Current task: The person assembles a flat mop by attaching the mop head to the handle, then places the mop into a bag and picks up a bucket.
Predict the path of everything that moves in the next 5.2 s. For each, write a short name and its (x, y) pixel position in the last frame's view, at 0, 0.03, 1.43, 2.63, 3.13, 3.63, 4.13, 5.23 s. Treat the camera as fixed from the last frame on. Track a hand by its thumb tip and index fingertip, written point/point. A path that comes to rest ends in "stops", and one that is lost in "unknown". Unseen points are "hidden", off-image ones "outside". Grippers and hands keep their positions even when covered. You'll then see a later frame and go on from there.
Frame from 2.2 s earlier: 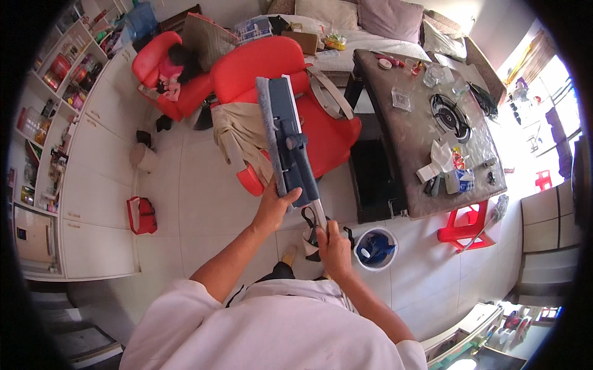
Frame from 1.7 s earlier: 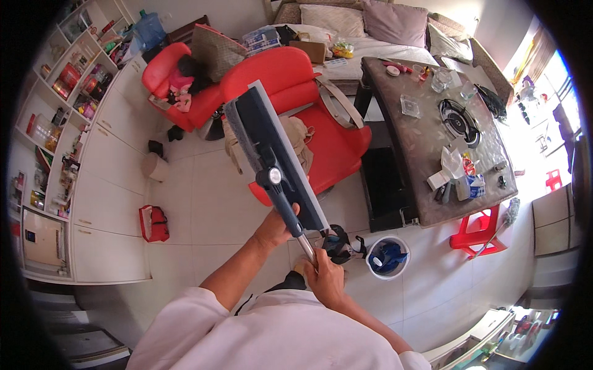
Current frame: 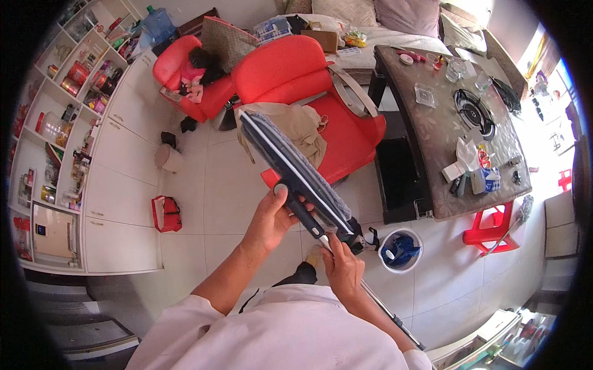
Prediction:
flat mop with metal handle: (309, 222) (310, 222) (304, 211) (337, 230) (336, 223) (344, 232) (348, 237) (367, 286)
left hand: (282, 187)/(297, 191) (282, 185)/(297, 190) (250, 149)/(252, 156) (322, 178)/(322, 187) (318, 175)/(319, 187) (333, 174)/(335, 190) (337, 170)/(344, 191) (346, 250)/(343, 252)
right hand: (323, 249)/(330, 234) (323, 249)/(329, 234) (378, 298)/(385, 270) (337, 252)/(350, 238) (344, 238)/(345, 237) (359, 242)/(348, 245) (360, 248)/(345, 243) (373, 309)/(378, 307)

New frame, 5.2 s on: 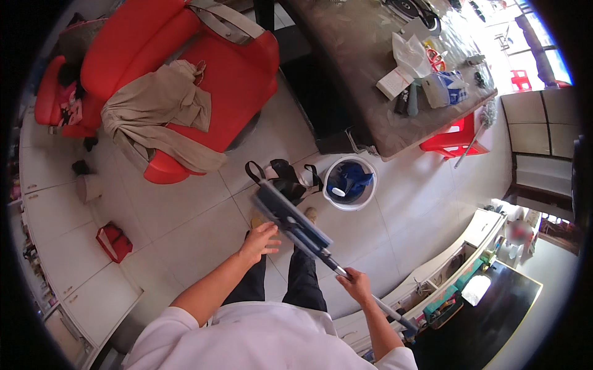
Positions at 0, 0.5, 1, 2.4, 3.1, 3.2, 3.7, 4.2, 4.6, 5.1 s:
flat mop with metal handle: (320, 252) (369, 217) (356, 196) (363, 207) (352, 243) (337, 234) (320, 207) (303, 204) (294, 197) (316, 200)
left hand: (274, 226)/(274, 224) (287, 237)/(287, 237) (274, 247)/(275, 247) (257, 251)/(257, 250) (268, 222)/(260, 212) (266, 218)/(259, 208) (261, 214)/(255, 203) (266, 217)/(262, 202) (277, 208)/(272, 191) (280, 191)/(275, 173)
right hand: (338, 277)/(342, 272) (381, 234)/(385, 235) (366, 199)/(366, 199) (368, 216)/(369, 212) (360, 255)/(364, 245) (345, 243)/(348, 233) (321, 202)/(320, 197) (304, 200)/(306, 199) (298, 192)/(301, 191) (289, 199)/(291, 198)

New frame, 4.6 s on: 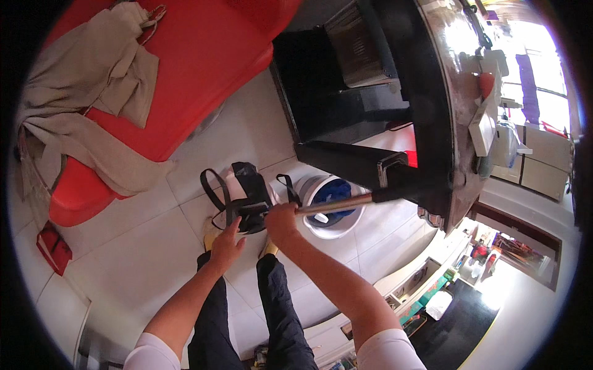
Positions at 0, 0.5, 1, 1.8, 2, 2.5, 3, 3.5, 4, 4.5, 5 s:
flat mop with metal handle: (262, 216) (291, 222) (195, 196) (187, 199) stops
blue spray bottle: (321, 217) (321, 217) (321, 217) (318, 216) (318, 215) (343, 240) (250, 228) (234, 218) (252, 217) (226, 212) (226, 212)
left hand: (245, 241)/(238, 218) (257, 231)/(251, 205) (154, 159)/(157, 159) (147, 203)/(125, 192) (187, 230)/(162, 215) (278, 285)/(272, 263) (228, 260)/(224, 245) (225, 238)/(224, 231) (225, 243)/(226, 235) (223, 236)/(223, 232) (224, 235)/(224, 232)
right hand: (276, 222)/(278, 219) (261, 229)/(263, 227) (194, 241)/(190, 234) (321, 223)/(321, 211) (319, 223)/(320, 213) (351, 271)/(357, 256) (264, 253)/(267, 244) (250, 246)/(243, 231) (248, 230)/(245, 222) (305, 208)/(309, 196) (336, 199)/(343, 189)

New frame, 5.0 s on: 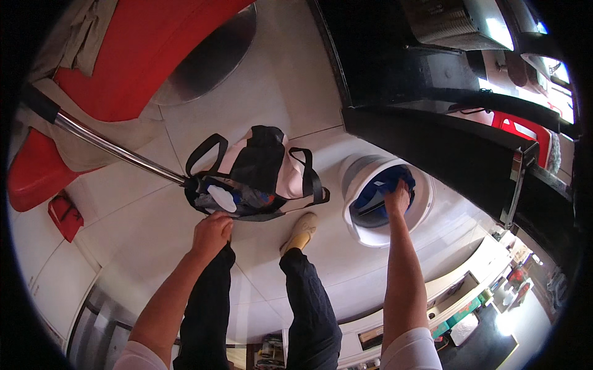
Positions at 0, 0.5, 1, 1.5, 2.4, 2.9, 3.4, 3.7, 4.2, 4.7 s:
bright blue cloth: (389, 183) (398, 193) (374, 194) (369, 188) (397, 237) (303, 312) (210, 293) (240, 224) (258, 195) (256, 196)
white hand squeegee: (375, 199) (392, 195) (369, 193) (359, 185) (401, 257) (234, 363) (169, 343) (209, 231) (237, 180) (224, 186)
white and gray bucket: (386, 201) (393, 202) (366, 204) (359, 200) (368, 203) stops
left hand: (230, 226)/(231, 221) (229, 226)/(229, 215) (332, 241)/(333, 213) (322, 227)/(330, 212) (333, 202)/(324, 182) (293, 318)/(303, 301) (183, 298)/(187, 284) (180, 225)/(182, 214) (247, 212)/(216, 185) (219, 201)/(221, 209)
right hand: (389, 191)/(400, 179) (395, 214)/(394, 204) (374, 223)/(373, 215) (367, 211)/(364, 197) (426, 291)/(430, 279) outside/(284, 366) (217, 349)/(207, 332) (244, 259)/(241, 241) (254, 211)/(249, 201) (244, 221)/(274, 193)

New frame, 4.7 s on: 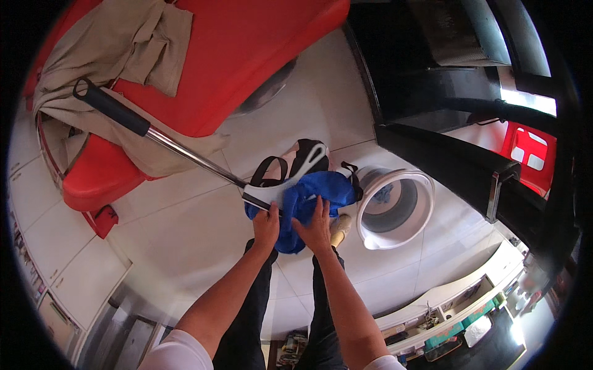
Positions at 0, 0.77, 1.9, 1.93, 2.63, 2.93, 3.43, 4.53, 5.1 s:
bright blue cloth: (306, 199) (291, 199) (306, 207) (307, 207) (308, 207) (312, 202) (288, 197) (311, 206) (311, 206)
white hand squeegee: (276, 191) (249, 230) (294, 237) (295, 236) (297, 238) (308, 223) (311, 222) (328, 209) (303, 190)
left hand: (276, 203)/(275, 210) (225, 219)/(232, 219) (289, 213)/(290, 220) (290, 212)/(292, 219) (301, 225)/(291, 221) (307, 207)/(294, 201) (313, 203)/(301, 203) (328, 247)/(325, 213) (297, 218)/(304, 209)
right hand: (295, 220)/(321, 197) (306, 218)/(306, 208) (320, 203)/(320, 198) (318, 204)/(320, 198) (342, 215)/(338, 207) (356, 226)/(352, 216) (335, 218)/(335, 216) (346, 205)/(346, 202) (340, 237)/(339, 234)

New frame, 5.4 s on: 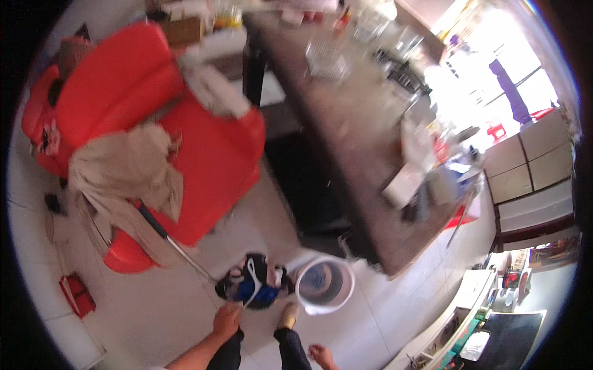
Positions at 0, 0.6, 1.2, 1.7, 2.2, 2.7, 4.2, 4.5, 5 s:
white and gray bucket: (323, 284) (325, 282) (332, 284) (335, 289) (330, 290) hidden hidden hidden hidden
small gray-blue rag: (315, 277) (315, 277) (317, 278) (338, 291) hidden hidden hidden hidden hidden
left hand: (237, 318)/(240, 308) (232, 364)/(227, 355) (232, 365)/(229, 358) (234, 362)/(231, 359) (247, 360)/(242, 356) outside unknown
right hand: (309, 347)/(308, 349) (319, 310)/(317, 311) (312, 283)/(317, 285) (343, 303)/(348, 299) (298, 277)/(303, 272) (180, 349)/(175, 338) unknown

